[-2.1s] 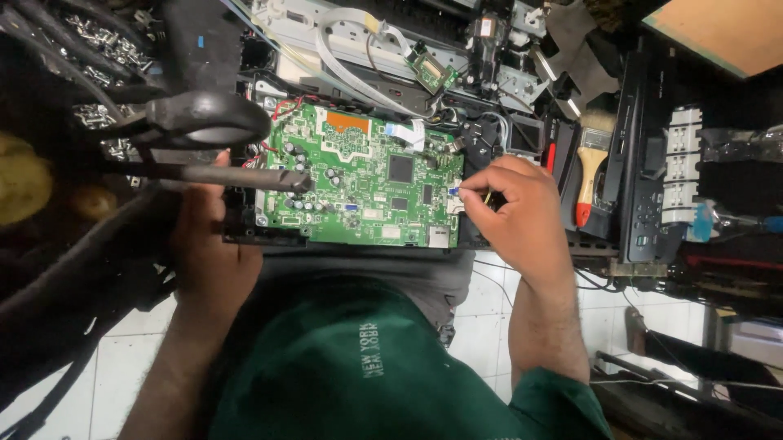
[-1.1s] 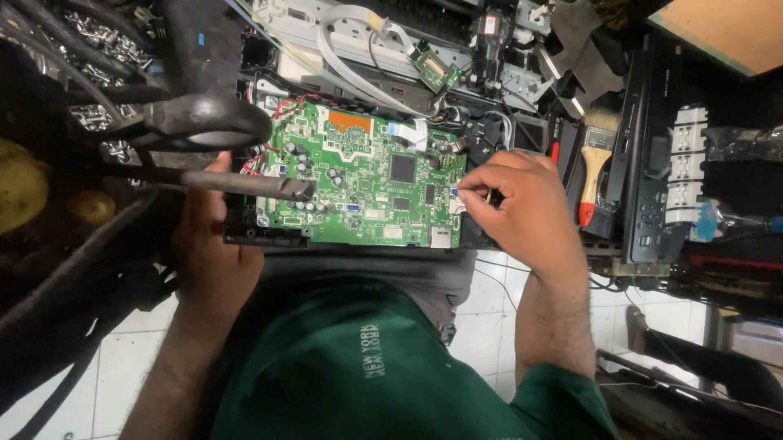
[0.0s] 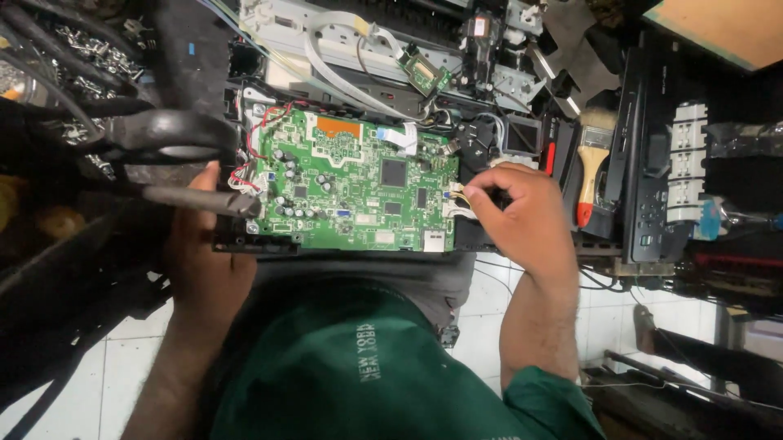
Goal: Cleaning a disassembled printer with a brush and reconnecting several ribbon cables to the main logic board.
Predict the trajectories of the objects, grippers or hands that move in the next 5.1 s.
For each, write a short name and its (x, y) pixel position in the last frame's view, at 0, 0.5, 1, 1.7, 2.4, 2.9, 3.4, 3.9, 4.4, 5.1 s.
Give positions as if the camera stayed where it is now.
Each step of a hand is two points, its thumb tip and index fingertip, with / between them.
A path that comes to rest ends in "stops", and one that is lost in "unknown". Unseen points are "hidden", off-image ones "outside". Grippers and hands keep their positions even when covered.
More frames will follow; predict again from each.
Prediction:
left hand: (243, 205)/(216, 167) (256, 211)/(217, 168) (252, 207)/(218, 171) (235, 211)/(211, 166) (256, 244)/(254, 239) (270, 226)/(240, 197) (230, 224)/(205, 196) (226, 218)/(207, 190) (235, 223)/(223, 196) (238, 245)/(234, 224)
right hand: (468, 191)/(463, 194) (463, 190)/(465, 202) (459, 187)/(463, 197) (464, 193)/(463, 200) (591, 239)/(589, 240) (596, 249)/(595, 245) (584, 238)/(580, 235) (573, 234)/(568, 230) (564, 227)/(558, 227) (441, 225)/(430, 242)

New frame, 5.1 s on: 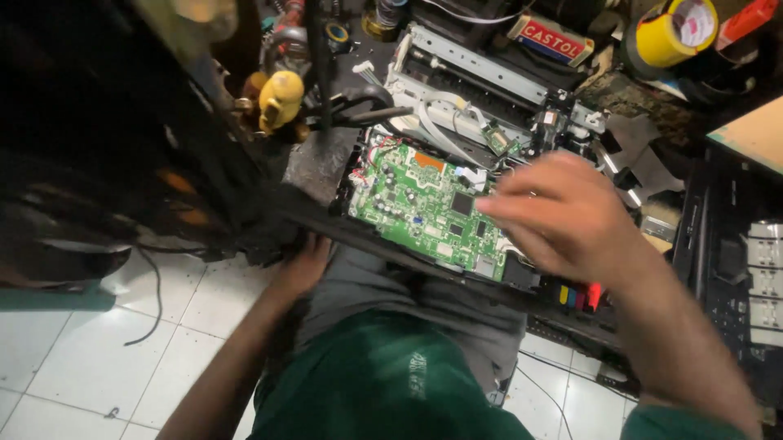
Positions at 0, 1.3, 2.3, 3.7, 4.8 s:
left hand: (321, 251)/(324, 233) (301, 300)/(299, 258) stops
right hand: (492, 214)/(481, 205) (374, 152)/(382, 155) (391, 161)/(391, 164) (381, 152)/(390, 159) (394, 160)/(402, 175)

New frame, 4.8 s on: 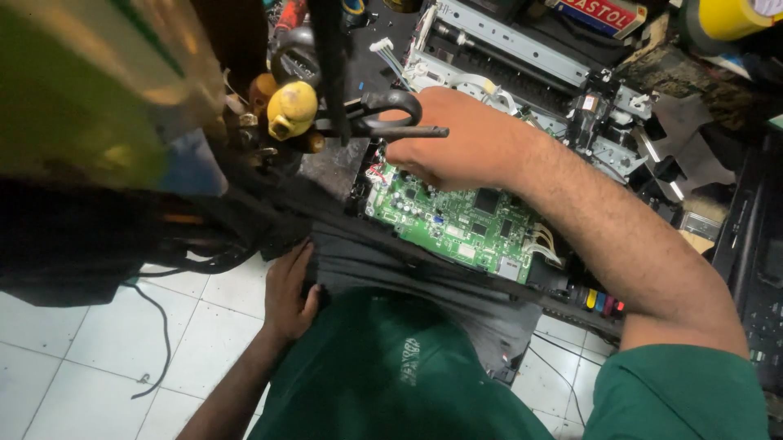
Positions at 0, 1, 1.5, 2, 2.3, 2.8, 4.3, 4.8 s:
right hand: (414, 154)/(422, 171) (405, 156)/(407, 168) (412, 151)/(405, 161) (411, 156)/(401, 167) (418, 157)/(404, 171) (421, 161)/(410, 173) (417, 159)/(413, 168) (413, 159)/(405, 169)

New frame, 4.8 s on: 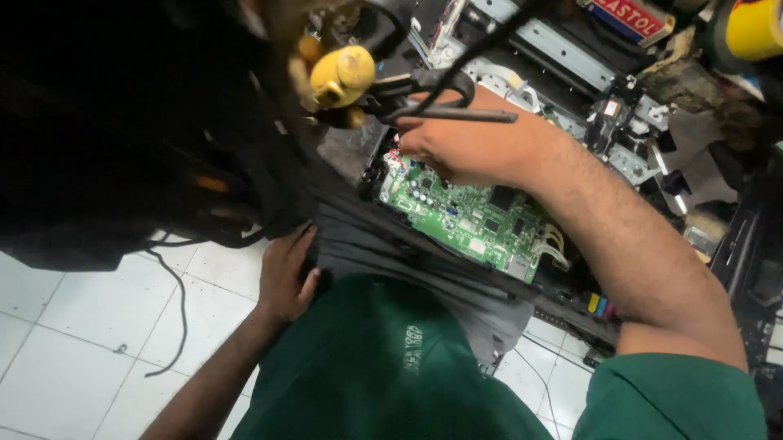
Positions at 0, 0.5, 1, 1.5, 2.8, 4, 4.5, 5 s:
red and white wire cable with connector: (394, 160) (396, 167) (385, 168) (379, 169) (375, 164) (373, 170) (369, 162) (372, 162)
left hand: (317, 267)/(316, 227) (403, 194)/(430, 169) (395, 162)/(401, 159) (388, 170)/(400, 162) (393, 169)/(396, 156) (402, 178)/(383, 159) (379, 170)/(398, 149) (397, 161)/(400, 149)
right hand: (431, 148)/(422, 157) (553, 276)/(558, 228) (584, 349)/(600, 324) (575, 317)/(585, 296) (580, 308)/(588, 291) (575, 303)/(586, 288) stops

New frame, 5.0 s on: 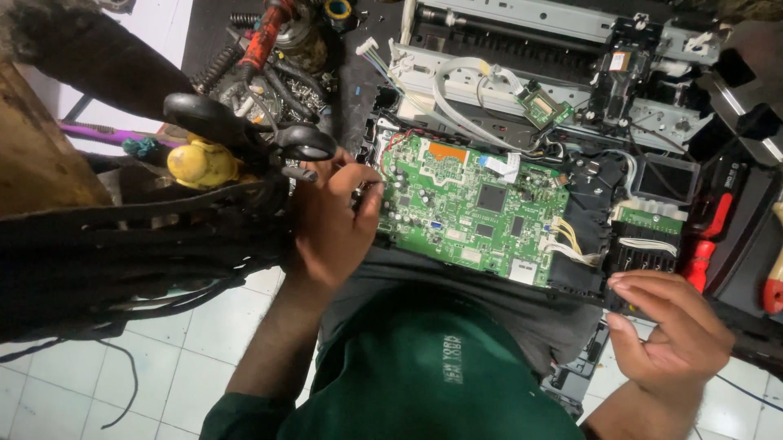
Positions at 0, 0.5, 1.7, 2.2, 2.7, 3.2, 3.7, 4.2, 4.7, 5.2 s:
left hand: (374, 186)/(369, 176) (373, 189)/(373, 187) (361, 195)/(359, 190) (364, 188)/(371, 190) (363, 195)/(372, 190) (370, 197)/(373, 186) (369, 193)/(377, 188) (369, 188)/(378, 183) (364, 193)/(379, 185) (369, 195)/(371, 202)

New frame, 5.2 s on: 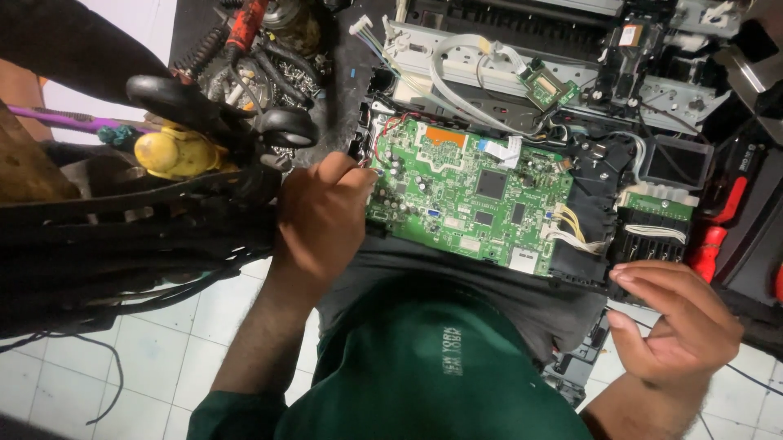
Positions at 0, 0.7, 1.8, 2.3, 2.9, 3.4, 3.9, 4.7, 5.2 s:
left hand: (364, 182)/(367, 189) (361, 183)/(371, 178) (382, 254)/(335, 192) (374, 235)/(341, 193) (382, 231)/(349, 195) (380, 227)/(350, 199) (382, 227)/(352, 198) (374, 231)/(351, 200) (350, 232)/(326, 176)
right hand: (599, 307)/(620, 278) (600, 308)/(618, 278) (635, 305)/(651, 299) (414, 140)/(403, 126) (413, 137)/(417, 142) (409, 140)/(433, 147) (407, 138)/(429, 144) (427, 190)/(394, 132) (712, 404)/outside

